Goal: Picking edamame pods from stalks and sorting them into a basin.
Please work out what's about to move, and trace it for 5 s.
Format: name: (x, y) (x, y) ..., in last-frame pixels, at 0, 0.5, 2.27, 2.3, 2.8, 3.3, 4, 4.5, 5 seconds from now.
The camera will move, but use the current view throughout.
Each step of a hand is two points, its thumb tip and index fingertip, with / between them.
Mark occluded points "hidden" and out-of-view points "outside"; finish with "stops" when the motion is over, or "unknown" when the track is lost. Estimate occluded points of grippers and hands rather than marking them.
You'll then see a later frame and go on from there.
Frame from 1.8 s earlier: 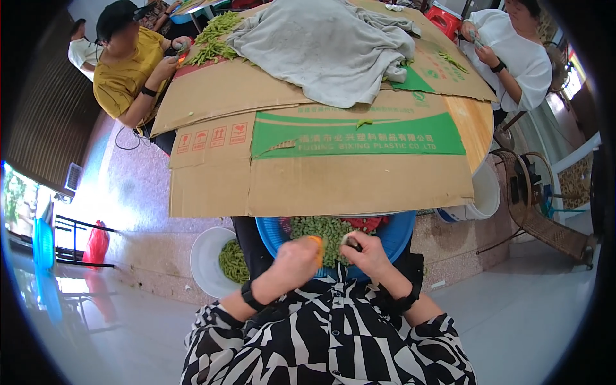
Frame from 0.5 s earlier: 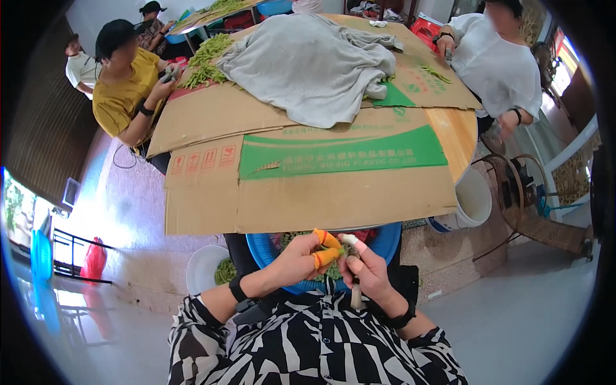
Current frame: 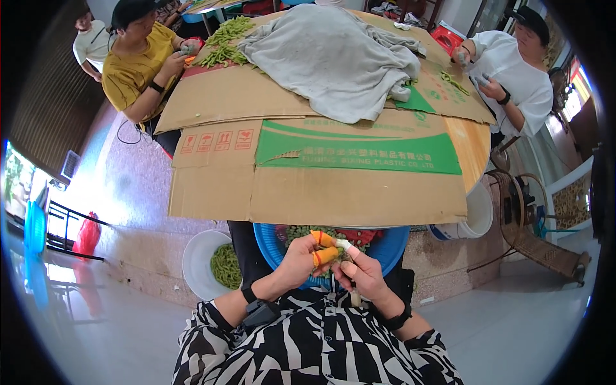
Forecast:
small shelling knife with pale handle: (353, 287) (356, 287) (352, 278) (352, 278) (349, 282) (350, 284) (342, 266) hidden hidden
red mesh bag: (364, 236) (364, 236) (364, 236) (364, 236) (364, 236) (364, 236) (364, 236) (351, 235) (354, 236)
handful of edamame pods: (340, 252) (338, 256) (335, 254) (335, 253) (330, 255) (330, 256) (322, 260) (215, 259) hidden
left hand: (334, 252)/(335, 248) (331, 247)/(333, 251) (329, 256)/(330, 244) (327, 254)/(329, 243) (327, 255)/(328, 258) (327, 256)/(327, 257) (323, 250)/(327, 253) (225, 252)/(220, 249) (316, 224)/(318, 212)
right hand: (345, 264)/(336, 242) (343, 266)/(332, 248) (341, 255)/(337, 255) (339, 257)/(336, 257) (339, 259)/(327, 245) (336, 263)/(325, 247) (332, 269)/(328, 253) (360, 225)/(358, 214) (362, 219)/(358, 206)

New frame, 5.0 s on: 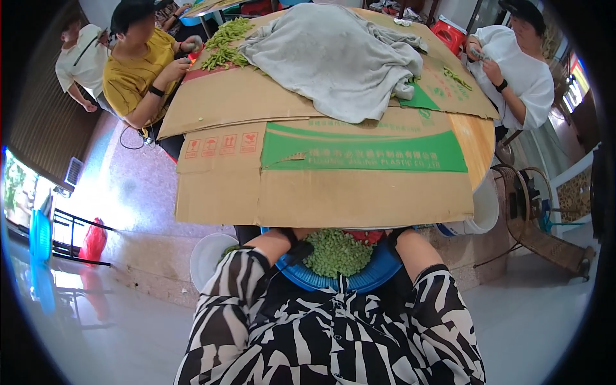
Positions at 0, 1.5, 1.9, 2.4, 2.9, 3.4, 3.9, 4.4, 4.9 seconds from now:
red mesh bag: (364, 236) (341, 253) (344, 246) (344, 246) (344, 246) (344, 246) (351, 238) (339, 235) hidden
blue plastic basin with colander: (337, 250) (337, 250) (342, 252) (344, 252) (349, 253) (343, 252) stops
left hand: (325, 225)/(327, 212) (300, 256)/(301, 249) (296, 273)/(298, 280) (271, 217)/(272, 200) (292, 252)/(280, 243) (264, 201)/(262, 188) (318, 228)/(317, 219) (290, 226)/(297, 225) (292, 230)/(294, 220)
right hand: (370, 218)/(366, 206) (386, 265)/(388, 258) (411, 215)/(412, 200) (416, 239)/(430, 221) (416, 238)/(423, 227) (412, 223)/(421, 211) (404, 251)/(414, 241) (356, 227)/(352, 217) (353, 219)/(348, 208)

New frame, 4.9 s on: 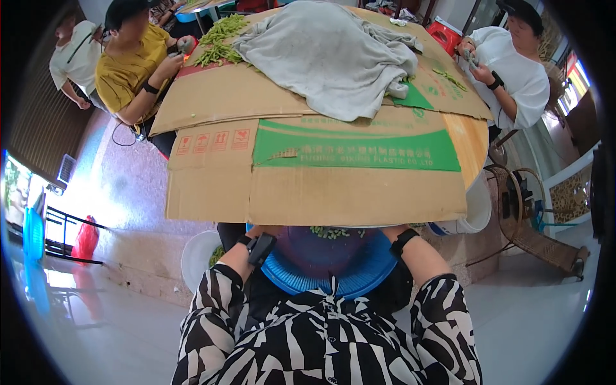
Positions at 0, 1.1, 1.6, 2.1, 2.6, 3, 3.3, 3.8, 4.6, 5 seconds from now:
small shelling knife with pale handle: hidden (395, 153) (400, 91) (399, 27) (406, 44) (396, 78) (384, 116) (381, 127) (367, 283) (354, 264)
light grey cloth: (327, 56) (330, 52) (338, 40) (329, 33) (331, 40) (331, 49) (334, 57) stops
heap of green edamame pods: hidden hidden hidden hidden (367, 93) (337, 129) (336, 159) stops
handful of edamame pods: hidden hidden hidden hidden hidden hidden hidden hidden (309, 169) (293, 179)
left hand: (285, 228)/(287, 219) (328, 106)/(326, 105) (363, 93)/(362, 86) (370, 67)/(373, 58) (369, 93)/(366, 86) (356, 147)/(359, 129) (321, 107)/(315, 107) (343, 134)/(350, 131) (315, 180)/(311, 168) (297, 179)/(295, 168)
right hand: (346, 218)/(341, 207) (387, 163)/(396, 134) (387, 62)/(391, 62) (393, 29)/(399, 26) (403, 48)/(410, 46) (397, 81)/(404, 78) (387, 120)/(390, 115) (382, 130)/(383, 126) (371, 252)/(356, 248) (347, 241)/(336, 223)

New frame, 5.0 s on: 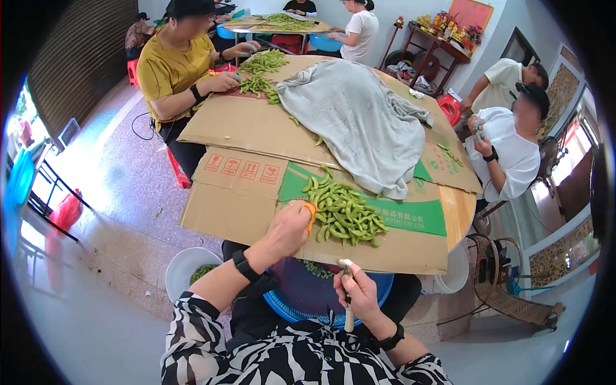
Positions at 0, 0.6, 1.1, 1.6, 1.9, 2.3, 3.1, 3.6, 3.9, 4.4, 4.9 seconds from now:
small shelling knife with pale handle: (348, 298) (351, 307) (354, 312) (349, 313) (350, 314) (349, 311) (339, 294) (341, 294) (341, 297) stops
handful of edamame pods: (308, 219) (341, 276) (337, 286) (336, 287) (337, 287) (342, 291) (332, 294) (337, 297) (336, 298) (330, 299) (326, 301)
left hand: (311, 221)/(312, 210) (333, 278)/(337, 273) (321, 277)/(331, 282) (329, 294)/(334, 284) (329, 296)/(331, 288) (331, 294)/(334, 298) (322, 305)/(321, 301) (326, 310)/(322, 305) (328, 308)/(324, 304) (325, 311)/(321, 308) (322, 306)/(324, 303)
right hand: (347, 278)/(338, 263) (349, 288)/(337, 270) (348, 293)/(334, 284) (345, 288)/(333, 280) (342, 291)/(335, 286) (341, 294)/(342, 293) (331, 295)/(333, 297) (336, 298)/(334, 298) stops

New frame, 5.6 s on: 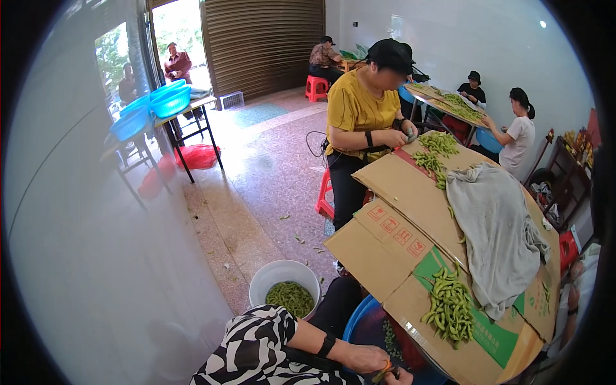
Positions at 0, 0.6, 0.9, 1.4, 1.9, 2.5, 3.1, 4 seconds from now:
small shelling knife with pale handle: (394, 373) (397, 379) (395, 384) outside outside (384, 372) outside outside
handful of edamame pods: (383, 372) (392, 374) (394, 363) (391, 371) (388, 370) (384, 366) (387, 367) (392, 365)
left hand: (375, 373)/(377, 369) (386, 375)/(387, 371) (385, 362)/(392, 359) (388, 368)/(395, 366) (386, 366)/(391, 364) (379, 363)/(382, 361) (389, 361)/(390, 357) (391, 363)/(390, 364)
right hand: (388, 371)/(385, 373) (401, 370)/(396, 370) (400, 364)/(396, 363) (390, 374)/(396, 371) (385, 371)/(392, 370) (381, 372)/(391, 369) (395, 364)/(395, 362) (393, 374)/(395, 359)

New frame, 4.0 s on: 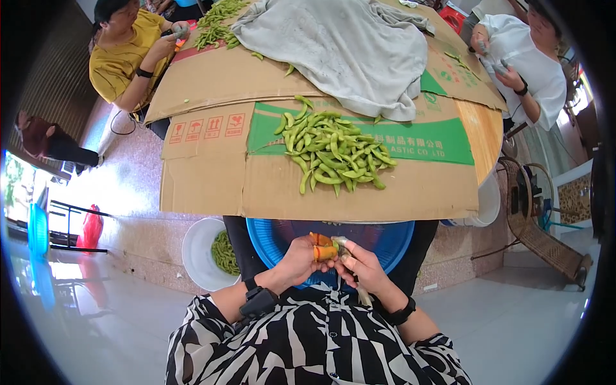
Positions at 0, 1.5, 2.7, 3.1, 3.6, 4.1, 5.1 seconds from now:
small shelling knife with pale handle: (357, 280) (358, 275) (365, 265) (353, 278) (364, 274) (364, 283) (364, 289)
handful of edamame pods: hidden hidden hidden hidden (327, 202) (350, 236) (344, 252)
left hand: (333, 248)/(335, 248) (331, 248)/(332, 250) (251, 253)/(246, 243) (293, 206)/(299, 191) (334, 209)/(332, 190) (341, 243)/(346, 231) (332, 249)/(338, 244)
right hand: (345, 259)/(334, 240) (338, 259)/(332, 243) (344, 246)/(344, 245) (348, 255)/(338, 249) (363, 249)/(354, 224) (363, 255)/(347, 227) (356, 262)/(335, 247)

